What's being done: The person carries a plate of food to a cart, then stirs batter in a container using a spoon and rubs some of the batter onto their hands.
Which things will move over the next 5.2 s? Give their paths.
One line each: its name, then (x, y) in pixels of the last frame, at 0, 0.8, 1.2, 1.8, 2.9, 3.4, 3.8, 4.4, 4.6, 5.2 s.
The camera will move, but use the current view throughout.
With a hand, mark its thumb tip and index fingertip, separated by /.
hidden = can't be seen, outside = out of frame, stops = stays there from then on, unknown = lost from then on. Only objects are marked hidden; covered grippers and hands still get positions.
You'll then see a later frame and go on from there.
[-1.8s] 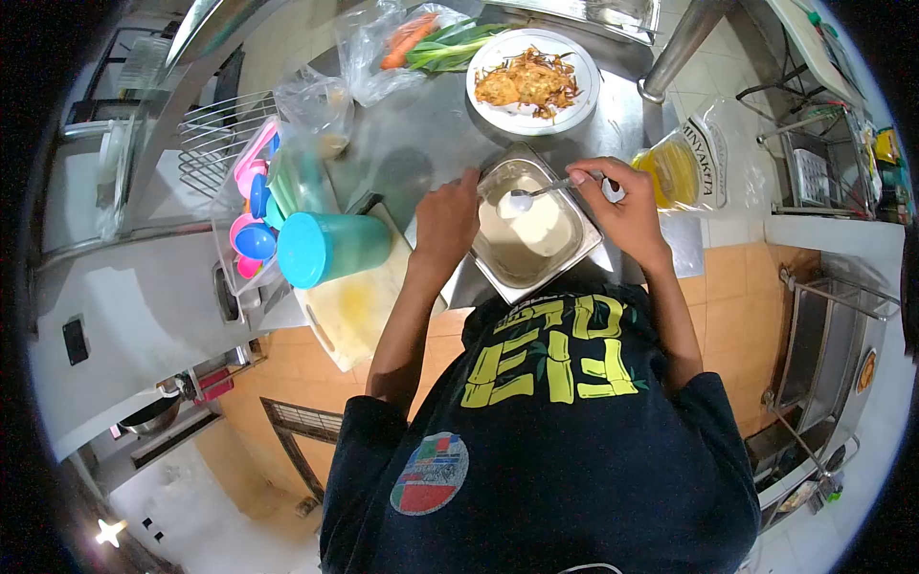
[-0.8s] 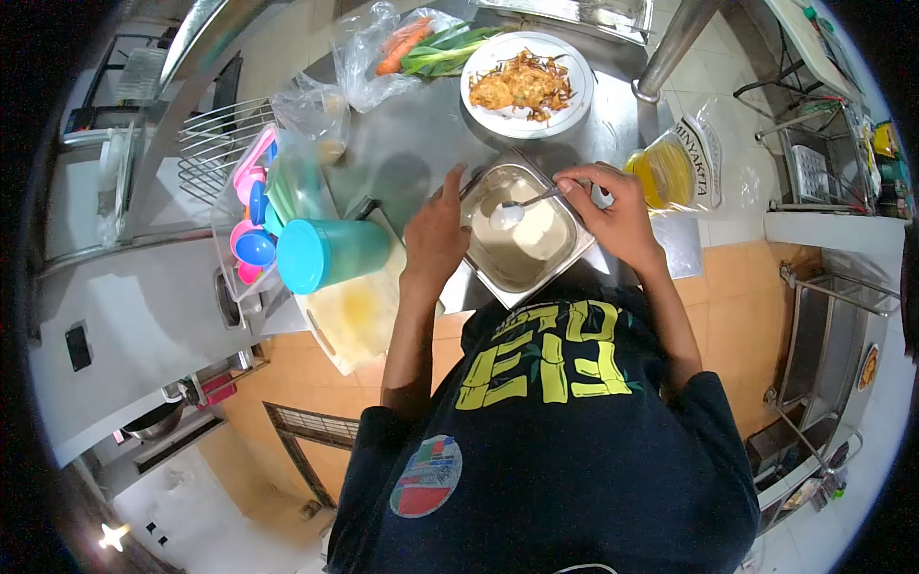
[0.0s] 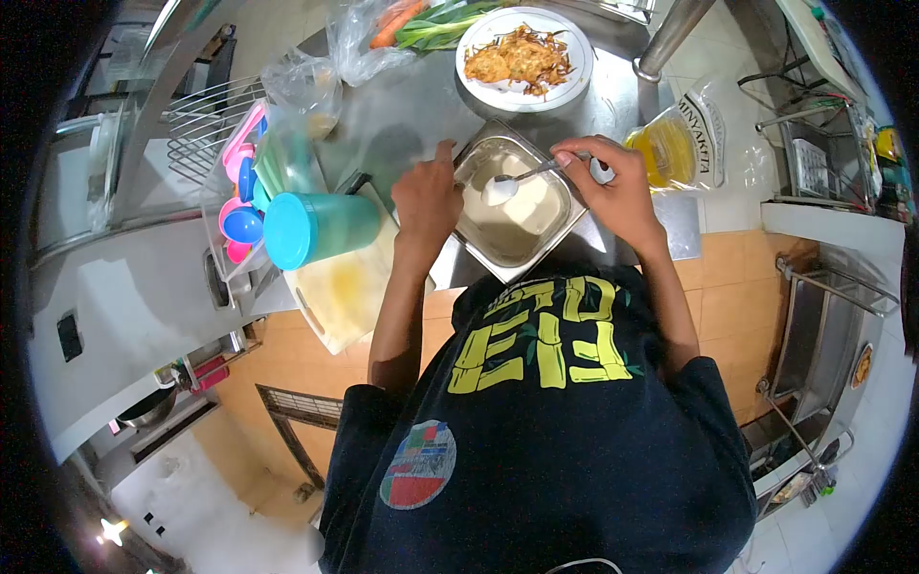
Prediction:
left hand: (450, 183)/(448, 147) (462, 173)/(466, 141) (472, 161)/(464, 145) (475, 158)/(463, 146) (471, 159)/(471, 143) (478, 169)/(492, 137) (488, 160)/(485, 141) (467, 175)/(472, 153) (482, 166)/(470, 157) (475, 188)/(465, 129)

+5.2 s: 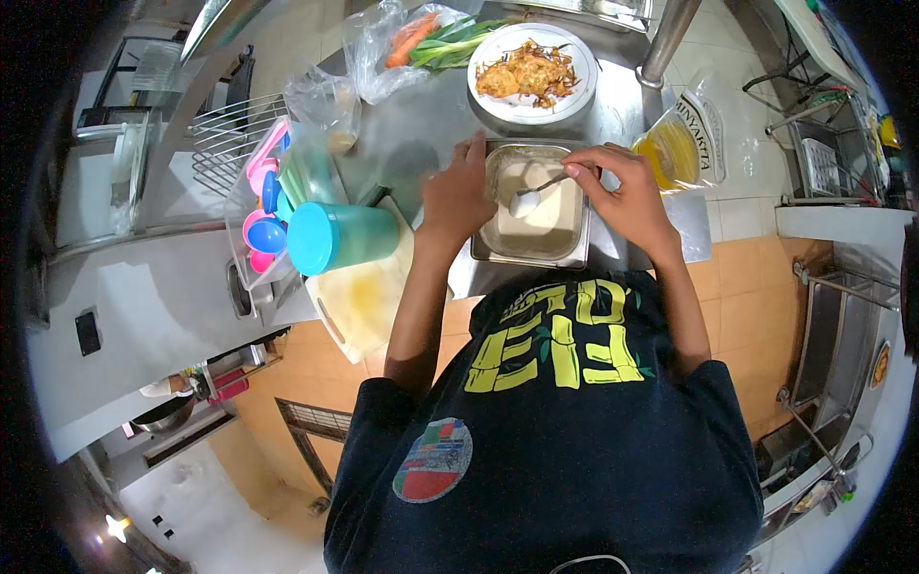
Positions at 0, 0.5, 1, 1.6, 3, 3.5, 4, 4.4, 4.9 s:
left hand: (489, 198)/(478, 141) (487, 173)/(487, 145) (490, 171)/(476, 159) (473, 188)/(478, 160) (502, 191)/(466, 186) (481, 203)/(471, 139) (486, 190)/(475, 167) (493, 176)/(474, 175) (499, 173)/(471, 181)

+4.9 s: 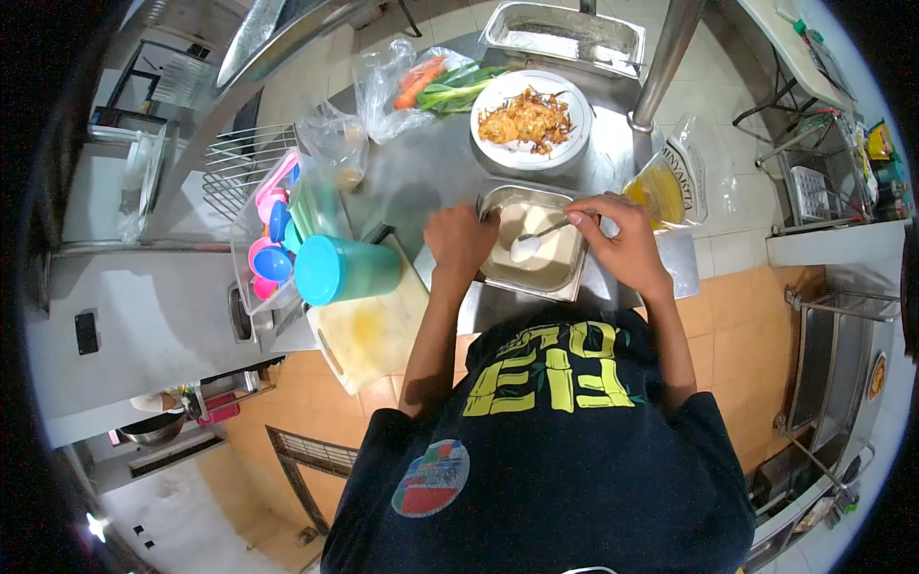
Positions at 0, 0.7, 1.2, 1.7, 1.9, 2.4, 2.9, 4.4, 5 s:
left hand: (498, 216)/(471, 223) (491, 218)/(497, 173) (493, 205)/(494, 184) (497, 205)/(485, 189) (502, 204)/(479, 192) (477, 243)/(468, 213) (473, 225)/(470, 212) (497, 209)/(484, 207) (505, 246)/(478, 234)

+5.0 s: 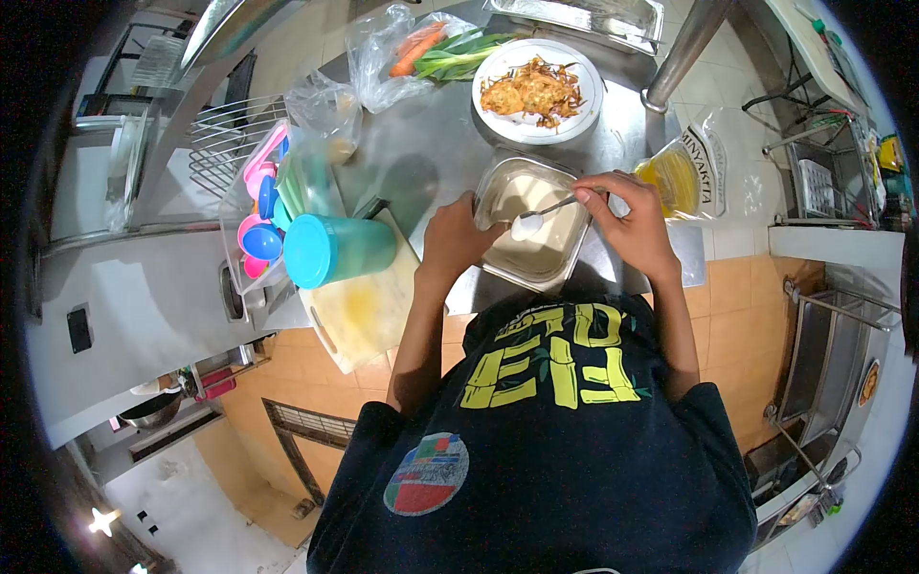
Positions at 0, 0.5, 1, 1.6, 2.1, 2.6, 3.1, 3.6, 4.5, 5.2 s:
square steel batter container: (530, 220) (527, 223) (528, 221) (532, 226) (531, 227) (553, 213) stops
metal spoon: (551, 208) (551, 209) (555, 210) (556, 207) (554, 216) (555, 206) (560, 203) stops
left hand: (507, 226)/(478, 211) (498, 223)/(473, 141) (486, 193)/(481, 161) (494, 197)/(472, 170) (501, 184)/(494, 173) (517, 187)/(488, 201) (510, 204)/(501, 139) (522, 177)/(514, 140) (500, 185)/(503, 174) (518, 212)/(502, 210)
right hand: (583, 195)/(581, 188) (583, 197)/(581, 189) (585, 196)/(585, 188) (587, 195)/(586, 187) (584, 202)/(584, 192) (586, 194)/(586, 187) (595, 192)/(593, 183) stops

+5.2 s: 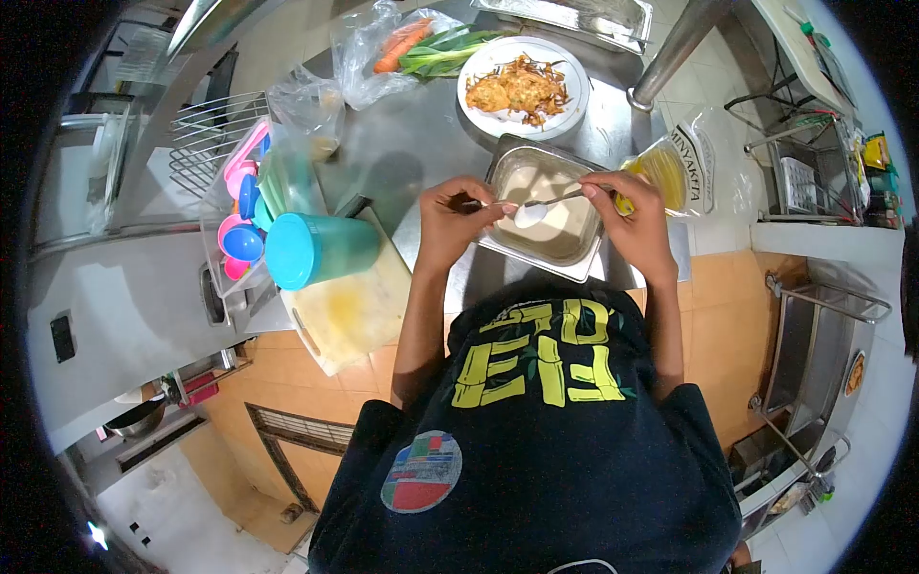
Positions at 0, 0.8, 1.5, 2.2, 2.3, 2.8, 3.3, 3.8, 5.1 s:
metal spoon: (556, 199) (565, 237) (579, 244) stops
left hand: (506, 209)/(490, 208) (506, 183)/(515, 176) (526, 204)/(527, 174) (609, 276)/(604, 183) (605, 274)/(600, 185) (580, 273)/(585, 199) (585, 224)/(487, 113) (591, 244)/(512, 142) (459, 169)/(545, 125)
right hand: (590, 190)/(587, 183) (588, 249)/(593, 239) (604, 221)/(619, 180) (743, 149)/(659, 41) (740, 146)/(660, 43) (689, 131)/(622, 69) (728, 148)/(639, 45) (770, 186)/(684, 49) (504, 290)/(415, 211)

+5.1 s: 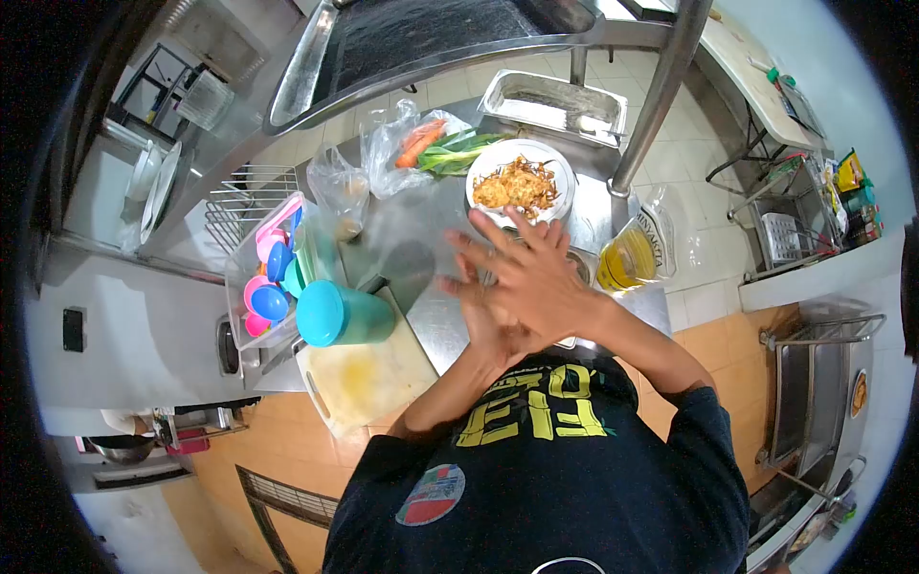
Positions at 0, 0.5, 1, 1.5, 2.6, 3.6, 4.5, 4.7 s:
left hand: (471, 251)/(534, 217) (428, 262)/(484, 205) (388, 311)/(439, 178) (451, 228)/(449, 164) (393, 322)/(412, 250) (351, 301)/(375, 305) (439, 278)/(439, 263) (445, 284)/(447, 275)
right hand: (504, 347)/(439, 279) (475, 362)/(415, 293) (486, 342)/(444, 184) (525, 250)/(464, 205) (412, 203)/(402, 186) (405, 277)/(391, 285) (596, 309)/(612, 325) (578, 302)/(592, 315)

